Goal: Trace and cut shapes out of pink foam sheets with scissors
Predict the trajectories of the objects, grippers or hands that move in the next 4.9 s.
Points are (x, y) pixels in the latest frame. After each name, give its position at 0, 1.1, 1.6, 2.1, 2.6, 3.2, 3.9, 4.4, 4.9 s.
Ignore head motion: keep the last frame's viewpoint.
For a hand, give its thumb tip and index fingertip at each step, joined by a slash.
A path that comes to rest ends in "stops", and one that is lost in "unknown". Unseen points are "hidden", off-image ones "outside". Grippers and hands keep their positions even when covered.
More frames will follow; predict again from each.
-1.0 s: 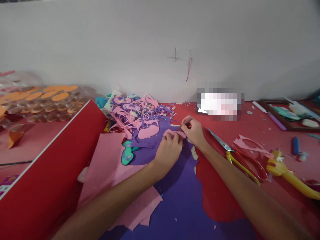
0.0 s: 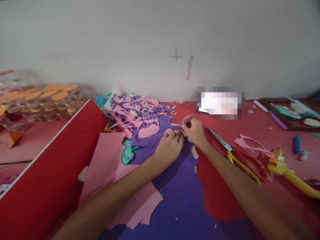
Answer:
thin dark red pencil: (187, 121) (191, 125) (194, 127) (195, 128) (195, 129) (195, 131) (193, 132) (192, 134) (196, 128)
left hand: (182, 143)/(182, 135) (183, 144)/(183, 135) (182, 143)/(184, 135) (183, 143)/(184, 135) (183, 143)/(185, 135) (182, 143)/(184, 135) (172, 137)/(180, 137) (170, 136)/(177, 140) (170, 137)/(178, 139)
right hand: (183, 123)/(184, 124) (185, 127)/(186, 128) (188, 129)/(188, 130) (191, 131)/(190, 132) (192, 132)/(191, 133) (191, 134)/(191, 136) (187, 134)/(187, 137) (184, 136)/(183, 138) (192, 132)/(192, 134)

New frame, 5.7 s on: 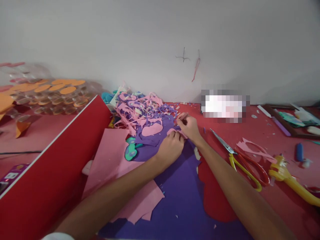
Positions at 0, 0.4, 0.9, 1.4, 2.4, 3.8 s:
thin dark red pencil: (182, 119) (179, 120) (177, 120) (176, 123) (175, 125) (179, 136)
left hand: (180, 141)/(181, 138) (182, 141)/(180, 134) (192, 154)/(180, 134) (192, 155)/(179, 134) (193, 155)/(179, 135) (165, 132)/(170, 137)
right hand: (178, 120)/(178, 121) (175, 121)/(176, 124) (173, 123)/(174, 125) (169, 125)/(171, 128) (169, 127)/(171, 128) (176, 137)/(171, 136)

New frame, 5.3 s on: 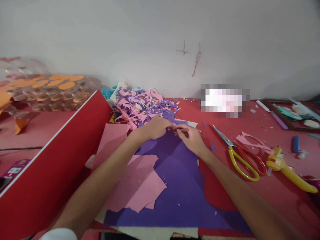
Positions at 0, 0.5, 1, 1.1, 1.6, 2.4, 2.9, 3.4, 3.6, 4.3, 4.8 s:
small pink foam template: (172, 127) (172, 127) (172, 127) (172, 127) (172, 127) (172, 127) (182, 128) (168, 115) (164, 114) (155, 112) (155, 112)
thin dark red pencil: (181, 130) (181, 130) (187, 127) (187, 126) (191, 126) (198, 122) (198, 122) (201, 120) (193, 121) (229, 128) (229, 128)
right hand: (179, 131)/(173, 129) (179, 132)/(174, 130) (185, 130)/(180, 130) (185, 129)/(180, 130) (190, 127)/(187, 131) (199, 119)/(196, 123) (199, 119)/(196, 123) (197, 119)/(194, 115) (189, 121)/(187, 117) (230, 143)/(227, 138) (238, 155)/(241, 151)

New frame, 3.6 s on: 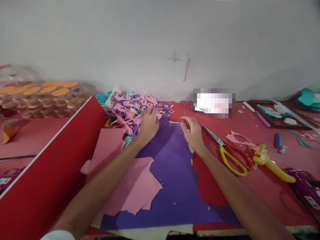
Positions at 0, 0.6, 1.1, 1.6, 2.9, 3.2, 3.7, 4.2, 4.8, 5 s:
small pink foam template: (158, 118) (148, 116) stops
thin dark red pencil: (186, 123) (218, 128) stops
scissors with red and yellow handles: (227, 148) (227, 148) (227, 148) (231, 144) hidden (224, 155) (227, 150) (220, 144) (210, 140) (210, 139)
left hand: (154, 117)/(160, 110) (168, 127)/(174, 121) (168, 125)/(173, 121) (169, 126)/(176, 125) (168, 125)/(173, 125) stops
right hand: (183, 123)/(180, 119) (221, 142)/(217, 138) (229, 153)/(231, 149) (231, 149)/(237, 152) unknown

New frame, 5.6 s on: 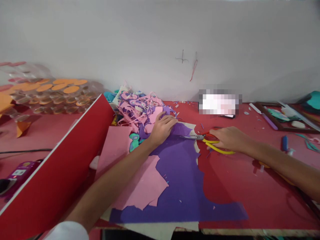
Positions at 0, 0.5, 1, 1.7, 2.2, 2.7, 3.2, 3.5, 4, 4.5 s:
scissors with red and yellow handles: (207, 139) (200, 140) (201, 141) (199, 140) (198, 139) (197, 139) (195, 141) (194, 141) (194, 141) (191, 139)
small jagged purple foam piece: hidden hidden (179, 128) (182, 129) (182, 129) (181, 126) (181, 126) (180, 125) (176, 117) (177, 119)
left hand: (173, 123)/(178, 123) (173, 122)/(178, 123) (171, 121)/(176, 121) (176, 120)/(179, 121) (176, 119)/(180, 121) (172, 117)/(177, 119) (174, 118)/(178, 119) (172, 117)/(176, 117) (166, 111)/(169, 111) (170, 113)/(173, 113)
right hand: (207, 143)/(214, 140) (199, 144)/(206, 140) (199, 145)/(207, 140) (197, 145)/(205, 139) (196, 145)/(203, 138) (196, 146)/(203, 138) (191, 149)/(202, 141) (190, 149)/(201, 142) (191, 148)/(202, 142) (186, 145)/(198, 138)

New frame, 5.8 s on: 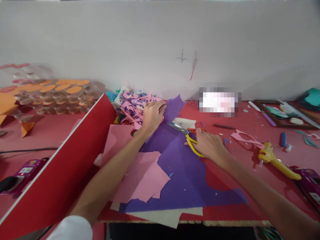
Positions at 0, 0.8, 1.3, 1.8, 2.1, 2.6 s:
small jagged purple foam piece: (173, 108) (170, 105) (167, 102) (178, 114) stops
left hand: (164, 106)/(166, 106) (162, 105)/(164, 105) (159, 104)/(161, 103) (156, 113)/(153, 113) (158, 122)/(158, 118) (160, 123)/(160, 119)

